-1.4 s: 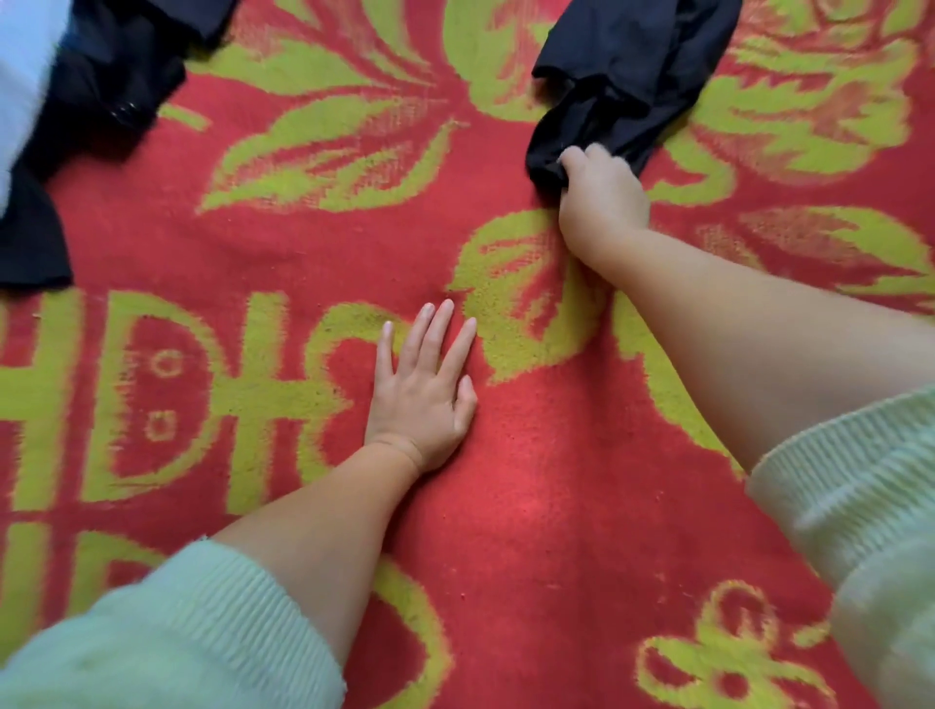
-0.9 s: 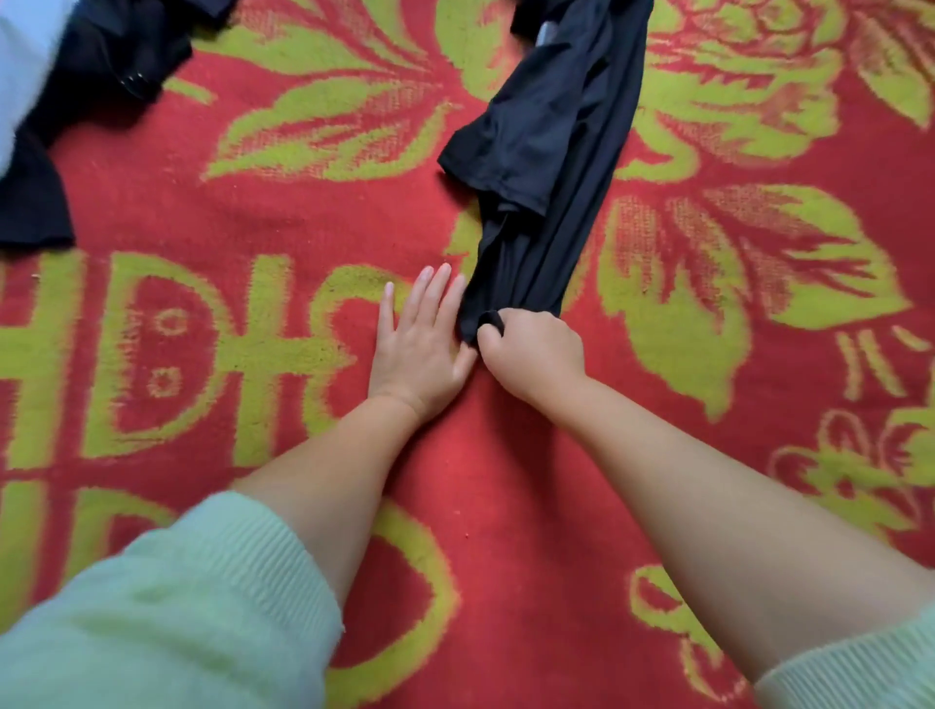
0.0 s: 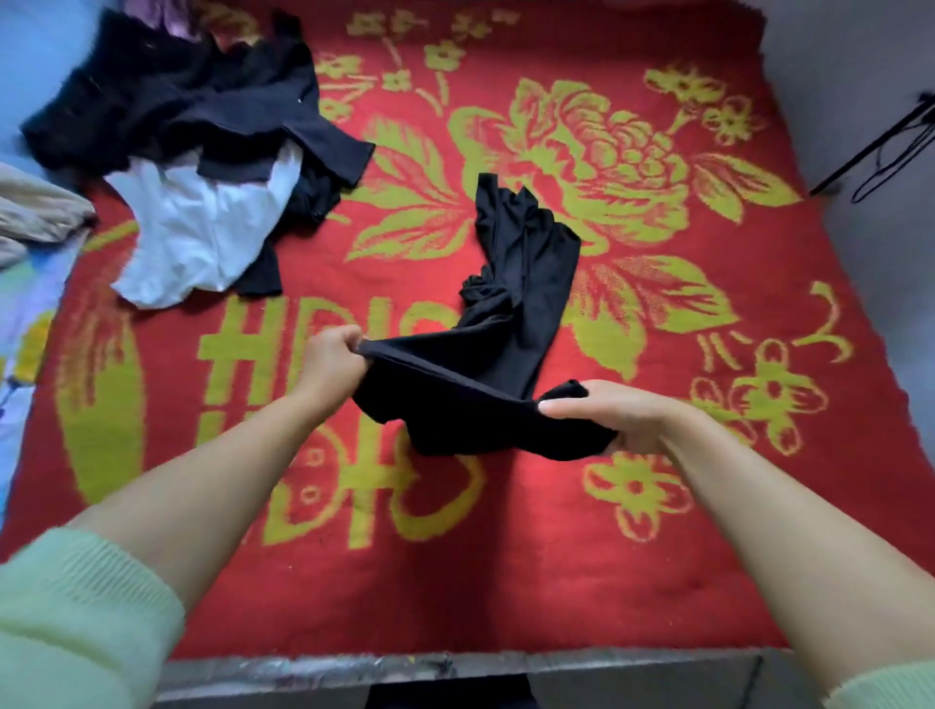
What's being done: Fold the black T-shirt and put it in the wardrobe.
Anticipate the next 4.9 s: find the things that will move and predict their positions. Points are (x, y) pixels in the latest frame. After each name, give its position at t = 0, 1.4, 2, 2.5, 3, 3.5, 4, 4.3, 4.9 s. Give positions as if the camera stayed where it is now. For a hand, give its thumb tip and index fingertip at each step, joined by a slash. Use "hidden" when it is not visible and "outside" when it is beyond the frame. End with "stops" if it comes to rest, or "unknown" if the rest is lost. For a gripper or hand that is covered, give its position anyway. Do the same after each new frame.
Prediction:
black T-shirt with grey square print: (489, 351) outside (612, 107) (477, 258) (473, 351) (481, 316) (583, 329) (595, 324) outside

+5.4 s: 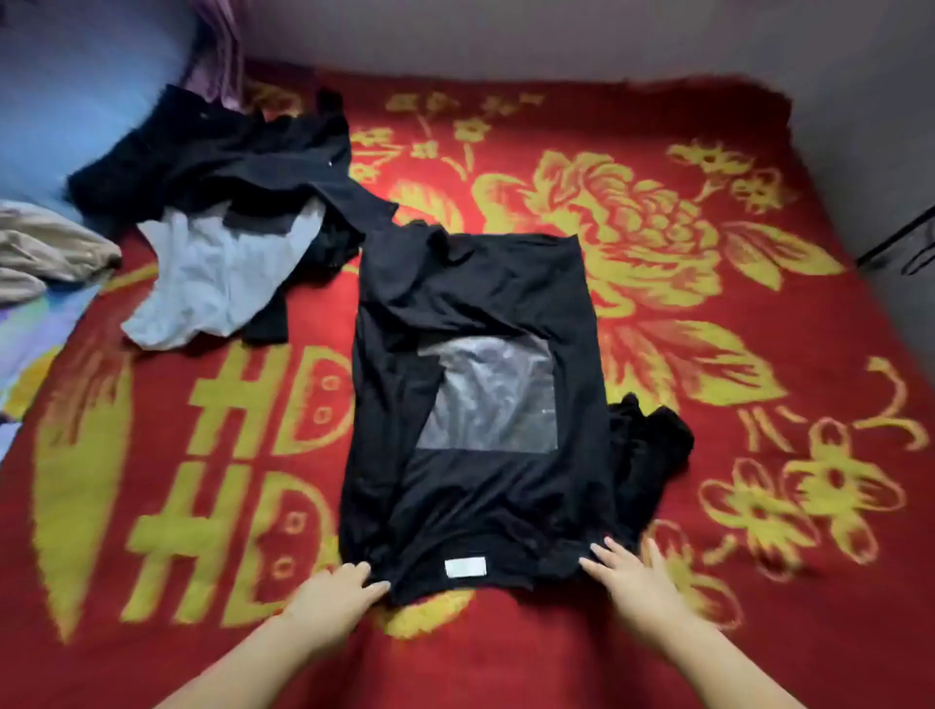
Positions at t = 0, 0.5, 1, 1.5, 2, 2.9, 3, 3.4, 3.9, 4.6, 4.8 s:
black T-shirt with grey square print: (482, 409) (479, 419) (474, 410) (488, 409) (486, 412) (478, 412) (475, 417) (483, 415) (491, 411) (483, 414) (481, 473)
left hand: (346, 615)/(387, 575) (402, 447)/(373, 423) (411, 501)/(402, 499) (407, 558)/(403, 494) (415, 492)/(427, 478) (404, 441)/(402, 406) (421, 478)/(409, 434) (454, 497)/(452, 462) (514, 576)/(527, 530) (348, 609)/(390, 575) (366, 660)/(410, 649)
right hand: (636, 655)/(599, 603) (462, 514)/(450, 502) (368, 393)/(376, 417) (500, 399)/(488, 397) (494, 421)/(514, 413) (484, 490)/(472, 493) (567, 467)/(557, 459) (639, 469)/(642, 471) (533, 460)/(533, 431) (589, 574)/(548, 550) (595, 662)/(564, 655)

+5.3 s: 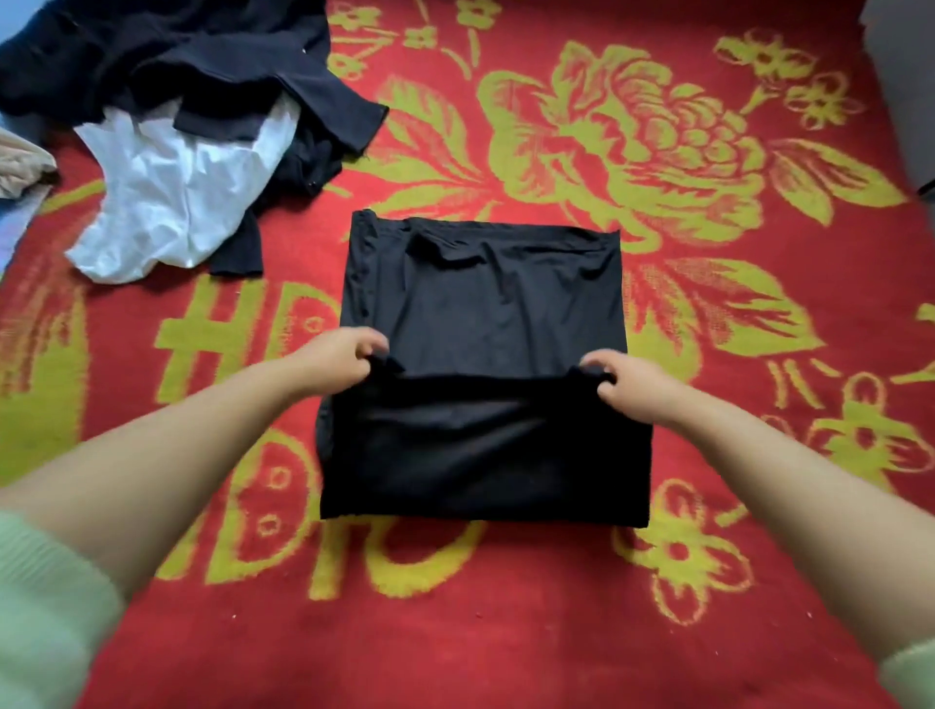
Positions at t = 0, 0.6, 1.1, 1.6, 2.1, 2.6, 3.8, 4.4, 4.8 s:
black T-shirt with grey square print: (485, 373) (481, 358) (478, 428) (480, 365) (476, 355) (498, 356) (590, 360) (594, 359) (576, 403)
left hand: (354, 363)/(381, 355) (325, 515)/(388, 450) (321, 507)/(361, 525) (459, 382)/(450, 349) (359, 363)/(312, 340) (415, 344)/(408, 324) (494, 427)/(492, 427) (501, 402)/(541, 366) (458, 412)/(520, 370)
right hand: (607, 385)/(586, 369) (598, 488)/(549, 432) (620, 521)/(579, 532) (501, 389)/(505, 355) (535, 380)/(546, 346) (492, 324)/(492, 312) (630, 347)/(621, 303) (578, 438)/(562, 381) (593, 431)/(544, 388)

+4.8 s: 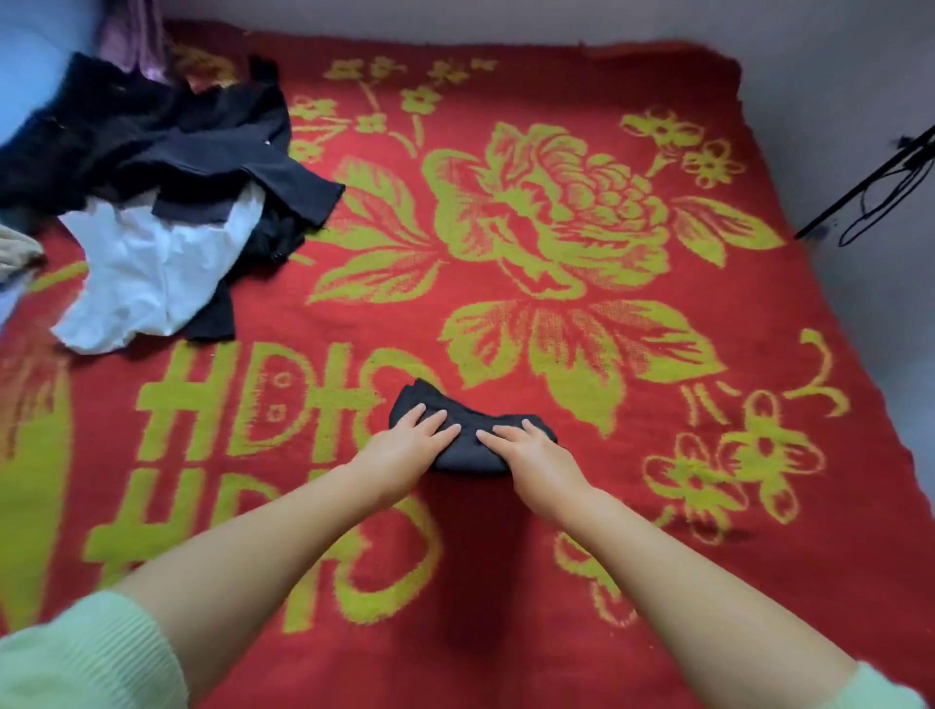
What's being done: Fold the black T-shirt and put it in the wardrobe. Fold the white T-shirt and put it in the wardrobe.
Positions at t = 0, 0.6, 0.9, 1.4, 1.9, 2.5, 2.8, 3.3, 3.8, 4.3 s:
black T-shirt with grey square print: (470, 439) hidden hidden hidden hidden outside outside hidden hidden hidden
left hand: (404, 450)/(458, 409) outside unknown
right hand: (521, 457)/(478, 423) outside unknown

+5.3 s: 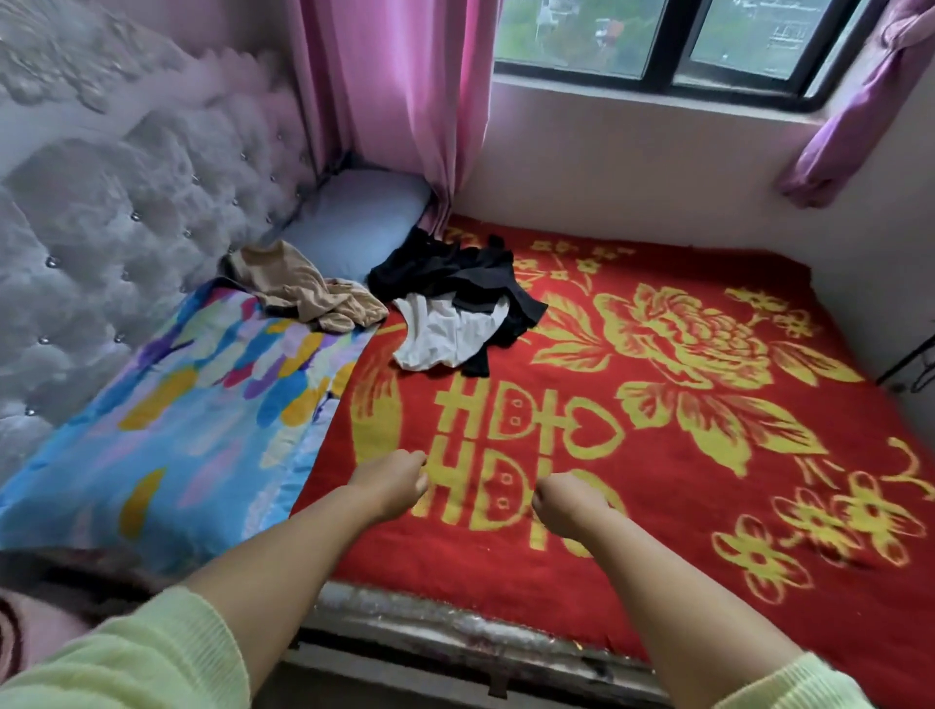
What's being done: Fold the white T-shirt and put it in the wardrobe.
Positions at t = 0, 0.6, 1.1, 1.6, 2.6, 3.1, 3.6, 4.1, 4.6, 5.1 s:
white T-shirt: (443, 330) (443, 330) (443, 330) (449, 350) (511, 391) (657, 371) (589, 323) (599, 315) (598, 281) (553, 328)
left hand: (429, 470)/(423, 459) (432, 407)/(426, 409) (418, 377)/(410, 353) (413, 399)/(417, 399) (595, 268)/(582, 268) (647, 230)/(655, 236) (653, 185)/(654, 205) (543, 229)/(552, 232) (525, 129)/(539, 129) (687, 141)/(677, 149)
right hand: (543, 494)/(553, 514) (517, 401)/(518, 408) (443, 365)/(442, 342) (462, 378)/(457, 383) (562, 300)/(576, 316) (648, 174)/(647, 190) (653, 183)/(669, 197) (746, 121)/(737, 142) (763, 117)/(763, 144) (631, 164)/(629, 160)

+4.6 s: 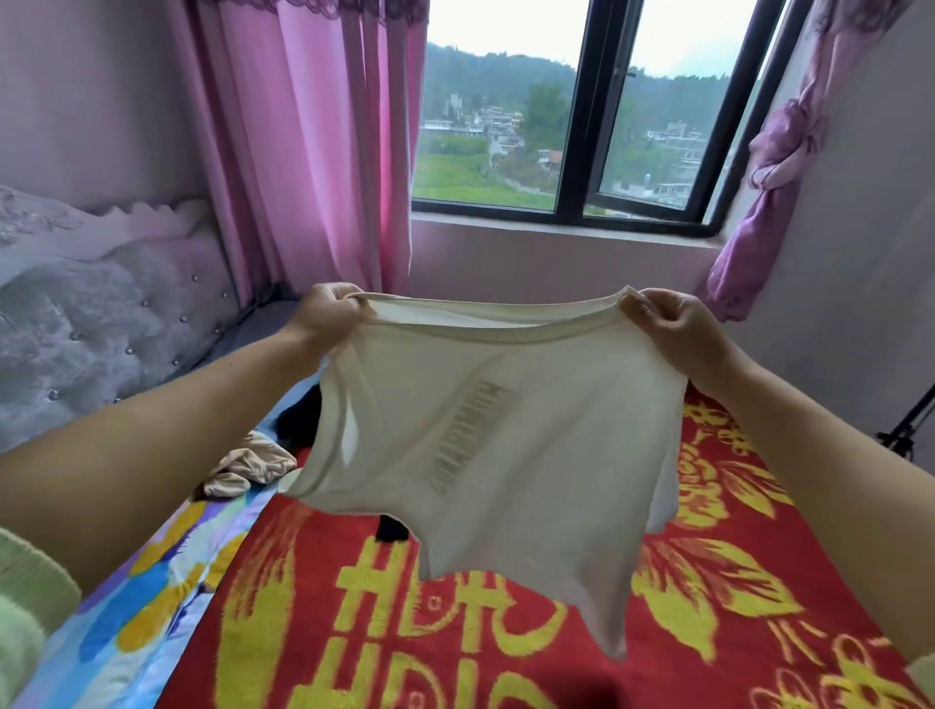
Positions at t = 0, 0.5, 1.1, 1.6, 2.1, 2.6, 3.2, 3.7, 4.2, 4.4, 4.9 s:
white T-shirt: (497, 446) (438, 520) (467, 570) (519, 515) (499, 537) (545, 454) (575, 522) outside (561, 655) (562, 625) (556, 618)
left hand: (362, 312)/(376, 312) (531, 335)/(518, 347) (505, 413)/(506, 425) (490, 435)/(473, 436) (430, 457)/(426, 444) (481, 240)/(479, 250) (438, 539)/(458, 548) outside (459, 605)/(459, 610) (496, 511)/(492, 512) (476, 655)/(463, 639)
right hand: (621, 297)/(627, 325) (472, 360)/(473, 352) (504, 427)/(512, 415) (562, 358)/(553, 349) (643, 393)/(614, 388) (733, 248)/(723, 251) (689, 542)/(693, 538) outside (682, 694)/(689, 700) (672, 573)/(670, 573) outside/(632, 673)

